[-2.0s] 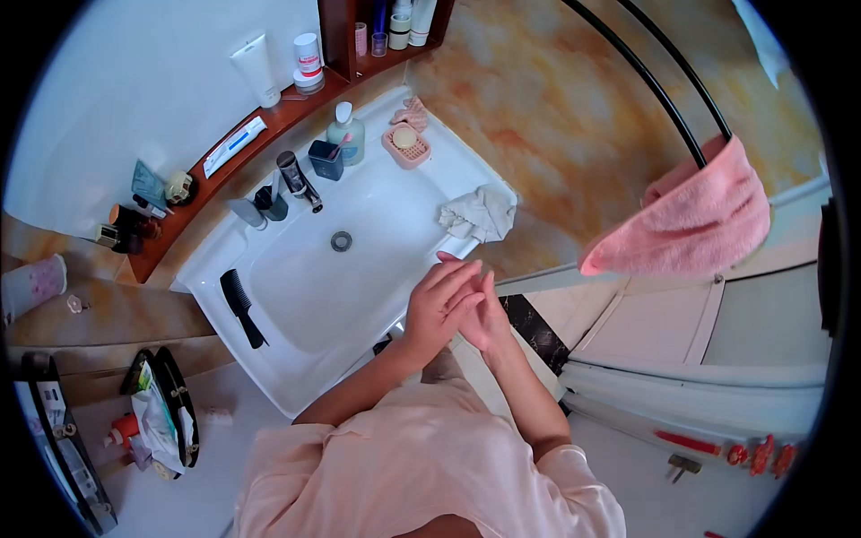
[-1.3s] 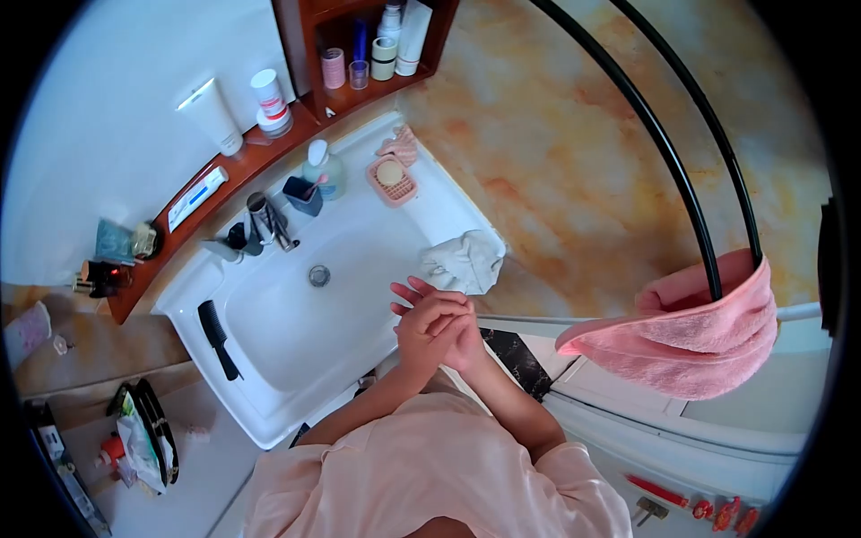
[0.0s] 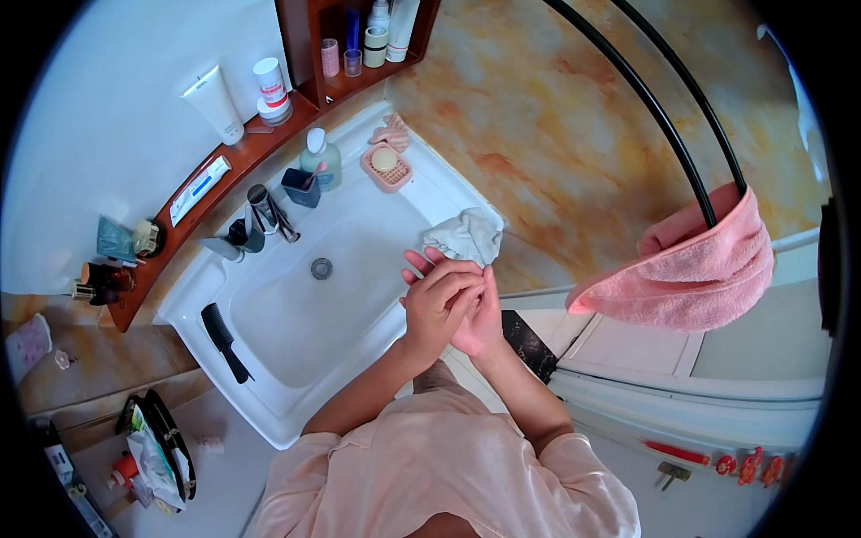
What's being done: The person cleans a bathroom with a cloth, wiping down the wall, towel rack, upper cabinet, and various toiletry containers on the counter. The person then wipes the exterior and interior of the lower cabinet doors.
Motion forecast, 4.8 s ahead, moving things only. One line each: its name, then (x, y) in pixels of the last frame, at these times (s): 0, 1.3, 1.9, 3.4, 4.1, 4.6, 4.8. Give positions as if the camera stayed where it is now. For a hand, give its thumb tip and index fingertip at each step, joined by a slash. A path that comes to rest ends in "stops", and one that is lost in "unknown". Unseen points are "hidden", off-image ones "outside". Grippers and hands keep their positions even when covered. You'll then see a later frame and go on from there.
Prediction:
white cleaning cloth: (465, 237) (465, 237) (454, 240) (595, 145) (573, 16) (419, 29) outside
left hand: (475, 283)/(480, 263) (483, 313)/(487, 307) (424, 278)/(423, 277) (622, 205)/(633, 168) (603, 49)/(604, 10) (447, 32)/(399, 11) outside
right hand: (490, 262)/(429, 247) (495, 302)/(444, 273) (482, 237)/(487, 231) (645, 178)/(657, 157) (606, 284)/(618, 260) (736, 268)/(749, 249) (726, 274)/(742, 256)

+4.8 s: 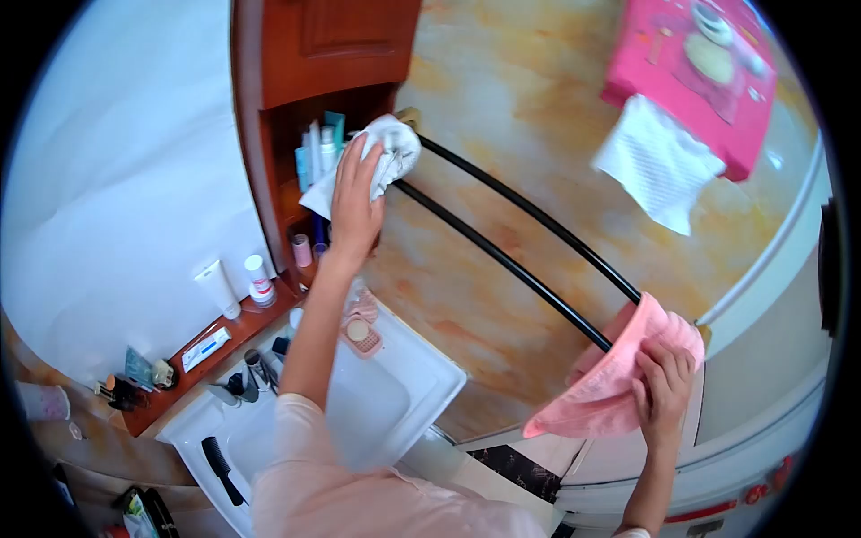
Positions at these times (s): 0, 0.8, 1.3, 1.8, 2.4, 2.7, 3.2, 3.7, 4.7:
white cleaning cloth: (370, 159) (531, 280) (575, 227) (570, 244) (371, 134) (406, 134) (373, 157) (411, 129) (371, 175)
left hand: (374, 192)/(378, 148) (538, 301)/(571, 288) (590, 249)/(606, 224) (571, 268)/(588, 237) (347, 131)/(351, 104) (407, 127)/(400, 103) (366, 157)/(365, 136) (408, 111)/(407, 101) (359, 182)/(352, 166)
right hand: (631, 379)/(644, 357) (642, 389)/(654, 369) (650, 386)/(661, 377) stops

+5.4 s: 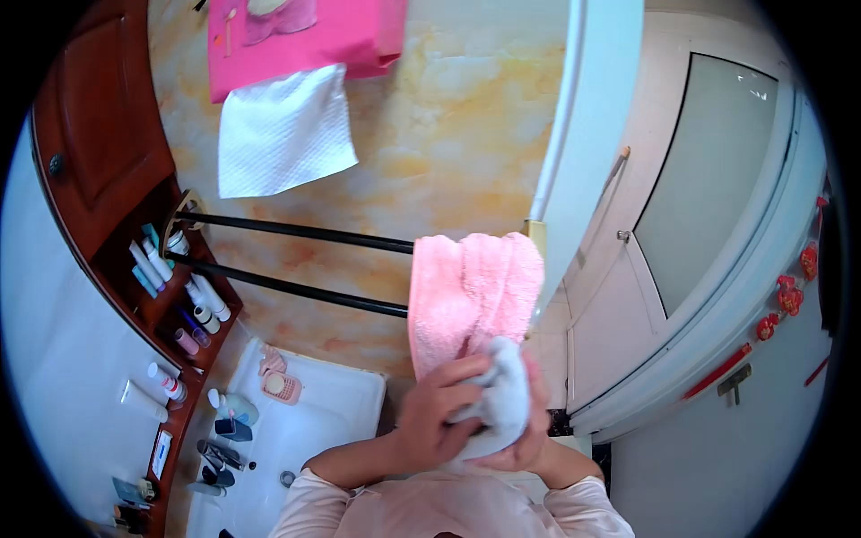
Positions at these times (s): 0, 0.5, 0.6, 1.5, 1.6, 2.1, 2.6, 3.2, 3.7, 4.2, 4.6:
white cleaning cloth: (498, 397) (523, 322) (542, 276) (520, 338) (520, 336) (526, 341) (538, 310) (529, 332) (571, 398) (505, 377) (590, 2)
pink towel: (471, 296) (422, 296) (404, 302) (388, 292) stops
left hand: (487, 420)/(481, 390) (422, 292)/(430, 251) (417, 294)/(424, 254) (447, 349)/(460, 338) (476, 403)/(490, 399) (519, 247)/(514, 229) (515, 241)/(507, 235) (517, 240)/(504, 243) (491, 435)/(495, 410) (511, 419)/(500, 333) (475, 379)/(479, 310)
right hand: (457, 458)/(517, 392) (544, 338)/(530, 313) (555, 268)/(543, 238) (510, 345)/(522, 337) (515, 346)/(535, 330) (510, 349)/(541, 336) (526, 313)/(562, 301) (520, 337)/(543, 325) (596, 391)/(589, 355) (478, 436)/(496, 412) (596, 21)/outside

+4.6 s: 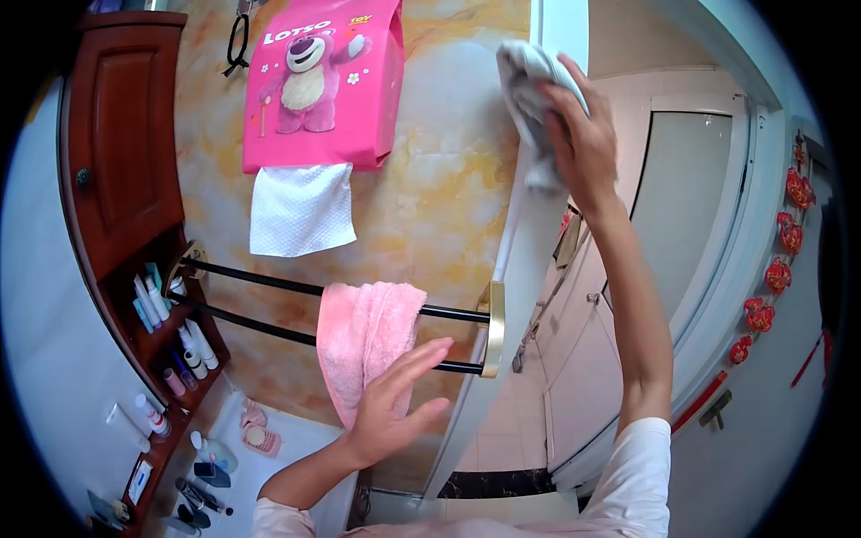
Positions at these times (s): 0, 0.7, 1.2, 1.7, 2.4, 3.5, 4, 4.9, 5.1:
white cleaning cloth: (535, 108) (453, 109) outside outside (153, 209) (222, 105) (202, 51) (202, 193) (222, 201)
left hand: (446, 406)/(447, 350) (358, 362)/(355, 341) (317, 379)/(312, 363) (280, 366)/(246, 334) (155, 214)/(114, 197) (227, 99)/(216, 75) (205, 27)/(184, 10) (220, 189)/(180, 165) (246, 199)/(205, 160)
right hand: (539, 123)/(542, 93) (464, 148)/(443, 128) (468, 12)/outside (461, 3)/outside (458, 158)/(439, 149) (556, 123)/(533, 103) stops

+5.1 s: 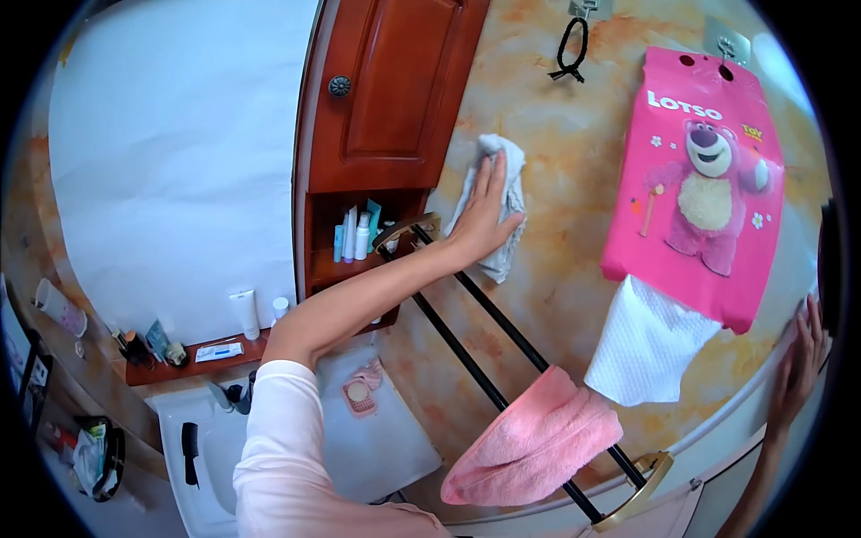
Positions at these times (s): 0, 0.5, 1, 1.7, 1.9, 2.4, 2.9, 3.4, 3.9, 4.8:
white cleaning cloth: (495, 204) (551, 224) (420, 377) (326, 453) (298, 440) (248, 418) (331, 183) (392, 126) outside outside
left hand: (520, 218)/(497, 153) (534, 227)/(565, 190) (378, 337)/(431, 320) (252, 404)/(261, 389) (292, 465)/(299, 430) (244, 399)/(251, 396) (244, 409)/(244, 380) (273, 259)/(264, 215) (335, 162)/(309, 114) unknown
right hand: (800, 347)/(802, 314) (798, 343)/(800, 314) outside (361, 453)/(362, 446) (295, 428)/(297, 413) (240, 447)/(245, 413) (333, 192)/(371, 158) (373, 129)/(402, 108) (347, 7)/outside outside

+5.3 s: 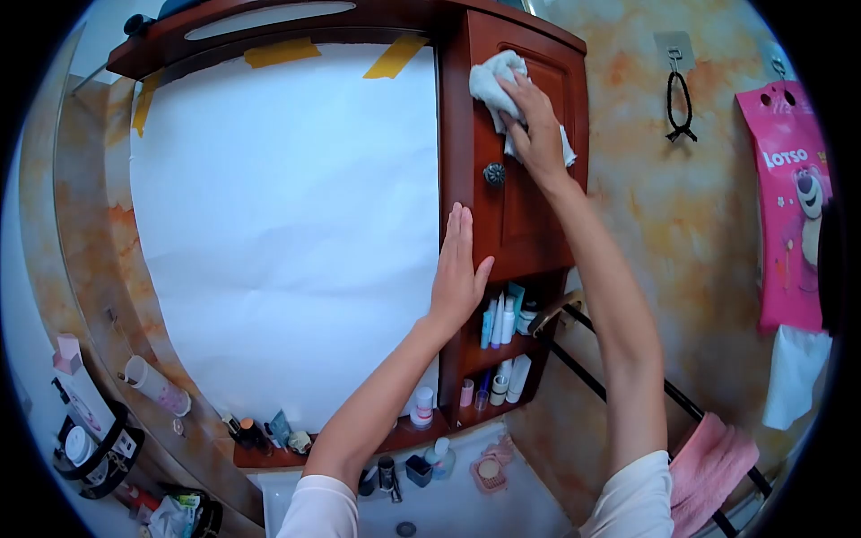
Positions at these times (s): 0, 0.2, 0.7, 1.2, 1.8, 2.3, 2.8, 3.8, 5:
white cleaning cloth: (509, 97) (521, 143) (488, 183) (606, 187) (652, 150) (645, 283) (637, 277) (605, 267) (663, 96)
red-brown wooden cabinet door: (529, 155) (529, 155) (529, 148) (575, 168) (633, 174) stops
left hand: (486, 259)/(464, 210) (484, 323)/(470, 272) (464, 340)/(450, 295) (570, 306)/(550, 254) (643, 344)/(648, 296) (613, 412)/(624, 381) (482, 480)/(486, 466) (450, 484)/(455, 478) (468, 509)/(474, 505)
right hand: (506, 113)/(500, 80) (515, 147)/(526, 113) (488, 178)/(484, 135) (599, 170)/(610, 139) (671, 166)/(648, 128) (628, 306)/(617, 300) (611, 304)/(602, 298) (583, 283)/(572, 277) (658, 92)/(638, 63)

